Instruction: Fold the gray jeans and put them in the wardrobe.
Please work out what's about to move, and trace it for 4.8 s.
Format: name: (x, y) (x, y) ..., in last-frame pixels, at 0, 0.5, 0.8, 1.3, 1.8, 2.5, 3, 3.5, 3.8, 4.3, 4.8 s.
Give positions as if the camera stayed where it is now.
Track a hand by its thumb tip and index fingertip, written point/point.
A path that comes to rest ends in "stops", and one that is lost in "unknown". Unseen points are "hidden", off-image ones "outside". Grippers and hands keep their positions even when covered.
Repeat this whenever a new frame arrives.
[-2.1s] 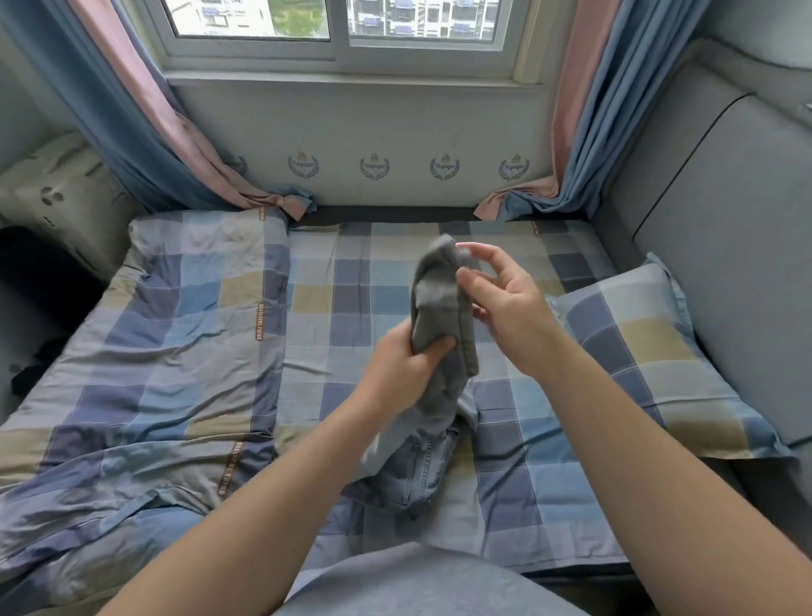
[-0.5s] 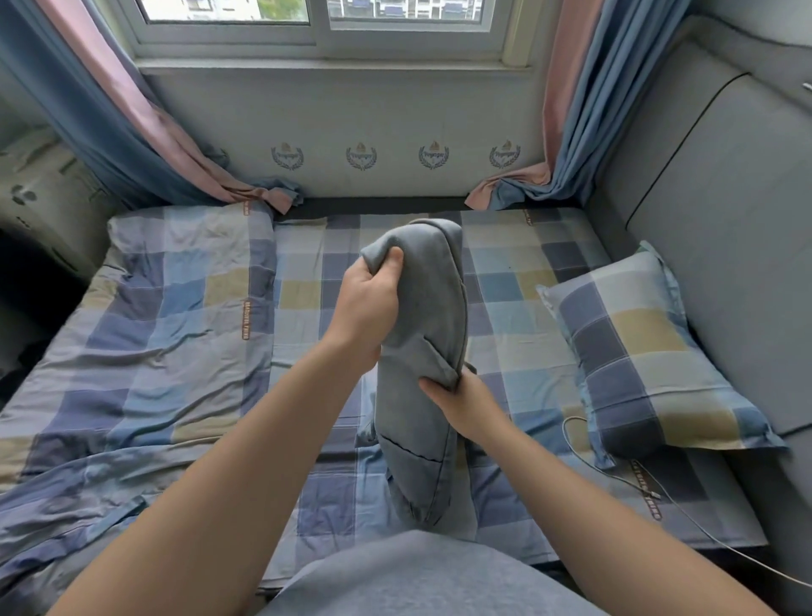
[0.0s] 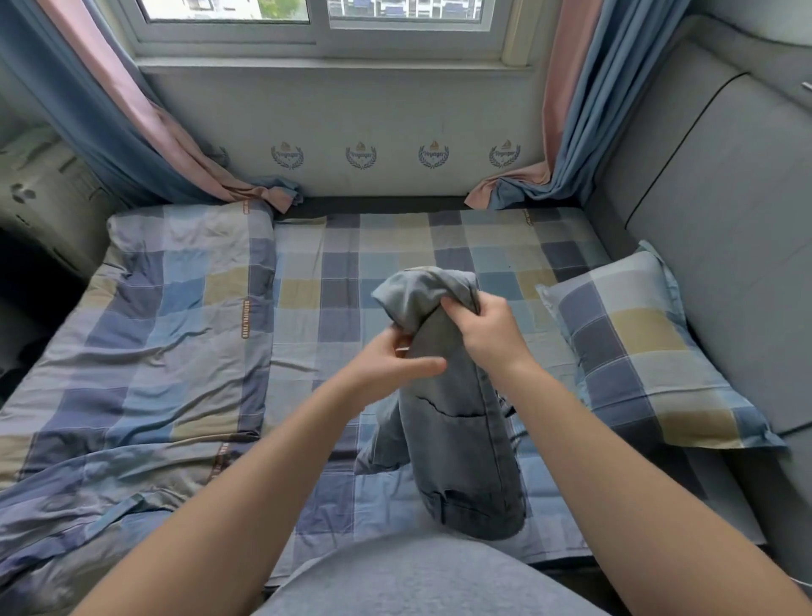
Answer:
gray jeans: (454, 406) (428, 404) (411, 385) (449, 410) (414, 412) (437, 421) (428, 441) (418, 433) (397, 416) (396, 446) (398, 446)
left hand: (446, 365)/(432, 331) (410, 322)/(417, 319) (399, 294)/(403, 295) (442, 408)/(418, 369) (380, 323)/(399, 327) (390, 408)/(354, 376) (396, 375)/(395, 376) (336, 345)/(339, 336) (276, 351)/(284, 332) (251, 454)/(252, 458) (266, 442)/(276, 424)
right hand: (442, 296)/(434, 302) (419, 351)/(435, 316) (422, 410)/(425, 391) (456, 308)/(449, 313) (412, 367)/(424, 335) (464, 341)/(452, 348) (414, 361)/(413, 358) (467, 378)/(456, 375) (526, 390)/(515, 388) (548, 404)/(535, 393) (514, 405)/(503, 399)

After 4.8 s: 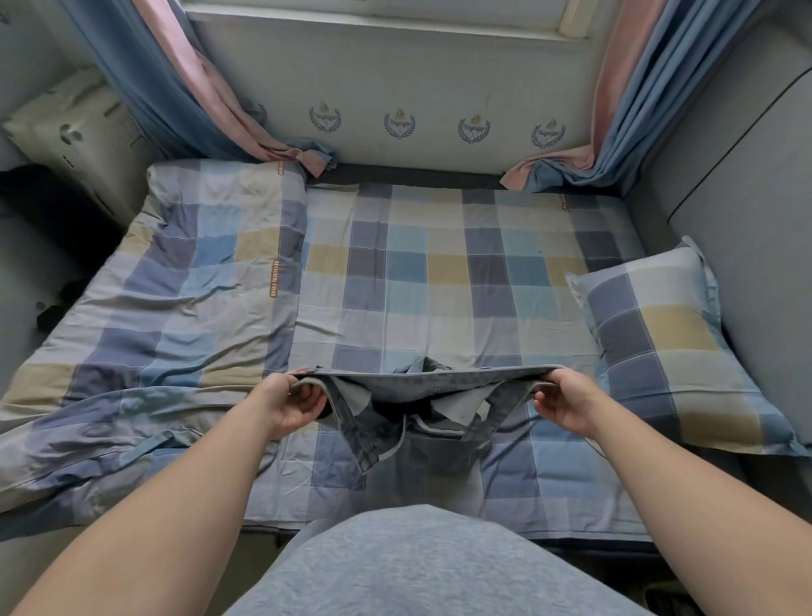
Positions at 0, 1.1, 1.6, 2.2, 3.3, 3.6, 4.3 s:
gray jeans: (425, 409) (433, 120) outside (411, 20) outside outside outside
left hand: (299, 391)/(310, 375) outside outside outside outside unknown
right hand: (543, 383)/(533, 375) outside outside outside unknown

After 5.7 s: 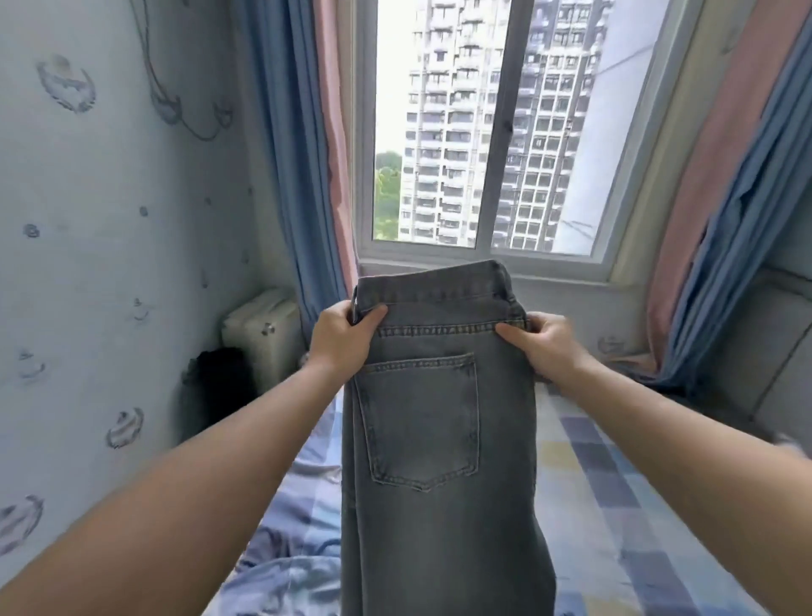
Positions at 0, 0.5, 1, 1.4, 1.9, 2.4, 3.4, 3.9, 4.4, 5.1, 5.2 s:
gray jeans: (444, 457) (395, 524) (405, 554) (411, 591) (411, 591) (411, 591) outside outside outside outside outside
left hand: (383, 307)/(378, 323) (353, 398)/(349, 410) (349, 435)/(342, 436) (362, 477)/(357, 465) (361, 588)/(354, 565) outside outside outside outside outside outside
right hand: (494, 327)/(496, 330) (406, 404)/(407, 409) (393, 442)/(399, 439) (378, 484)/(383, 467) (384, 564)/(394, 544) outside outside outside outside outside outside

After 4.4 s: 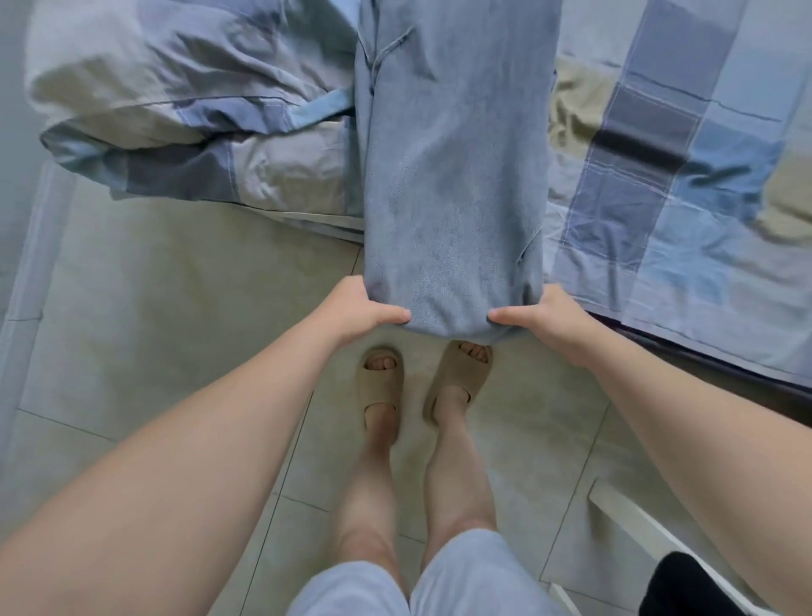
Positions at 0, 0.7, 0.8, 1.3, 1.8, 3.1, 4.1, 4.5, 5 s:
gray jeans: (457, 165) (453, 173) (455, 169) (438, 218) (422, 297) (462, 160) (447, 128) (441, 153) (436, 153)
left hand: (406, 317)/(402, 295) (333, 474)/(327, 437) (320, 496)/(318, 468) outside outside outside (359, 169)/(351, 178) (381, 193)/(345, 194) (369, 215)/(352, 229)
right hand: (489, 318)/(489, 297) (485, 495)/(493, 475) (497, 526)/(500, 499) outside outside outside (499, 152)/(493, 176) (477, 204)/(504, 210) (491, 236)/(495, 244)

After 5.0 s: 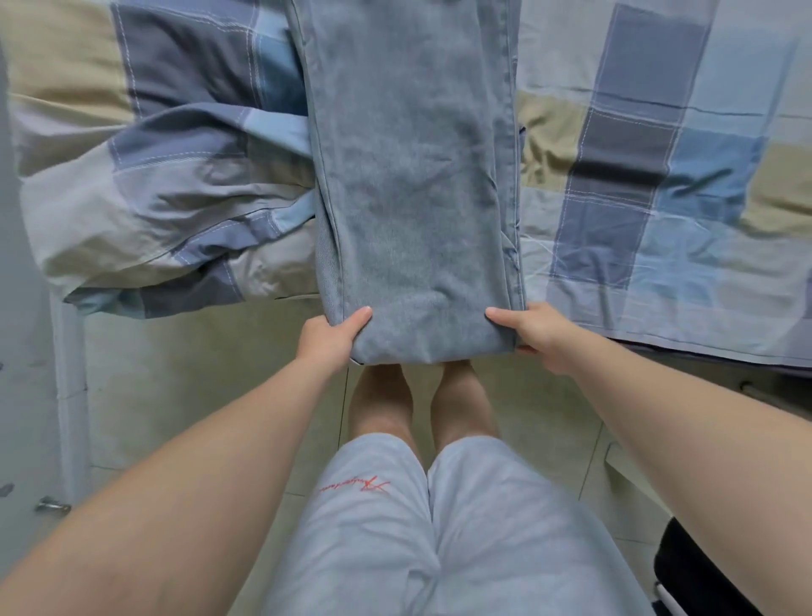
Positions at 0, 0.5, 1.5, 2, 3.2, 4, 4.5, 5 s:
gray jeans: (416, 178) (415, 198) (411, 79) (407, 84) (471, 294) outside outside outside
left hand: (369, 309)/(355, 321) (350, 322)/(342, 327) (391, 61)/outside (374, 86)/(300, 74) (403, 277)/(402, 304) (783, 476)/(735, 412) outside unknown
right hand: (483, 311)/(488, 310) (523, 292)/(523, 295) (436, 32)/(462, 0) (456, 84)/(499, 59) (526, 252)/(510, 270) outside unknown

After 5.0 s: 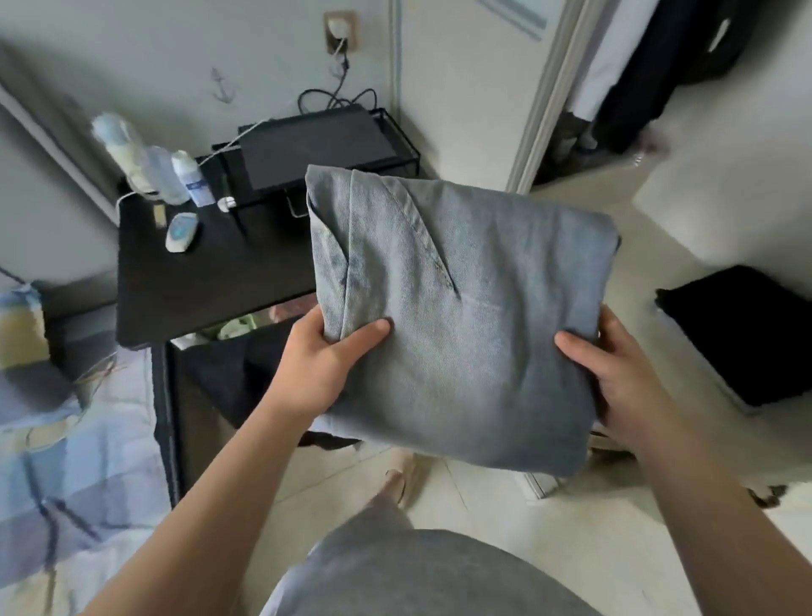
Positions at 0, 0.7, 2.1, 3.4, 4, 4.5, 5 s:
gray jeans: (457, 318) (646, 271) (599, 250) (658, 233) stops
left hand: (384, 322)/(377, 307) (620, 220)/(611, 218) (561, 273)/(569, 243) (609, 250)/(626, 233) (592, 290)/(595, 276) (590, 253)/(586, 235) (478, 267)/(467, 233)
right hand: (555, 338)/(558, 303) (717, 296)/(731, 296) (576, 298)/(609, 273) (634, 272)/(659, 253) (608, 308)/(632, 290) (608, 301)/(639, 278) (528, 303)/(551, 261)

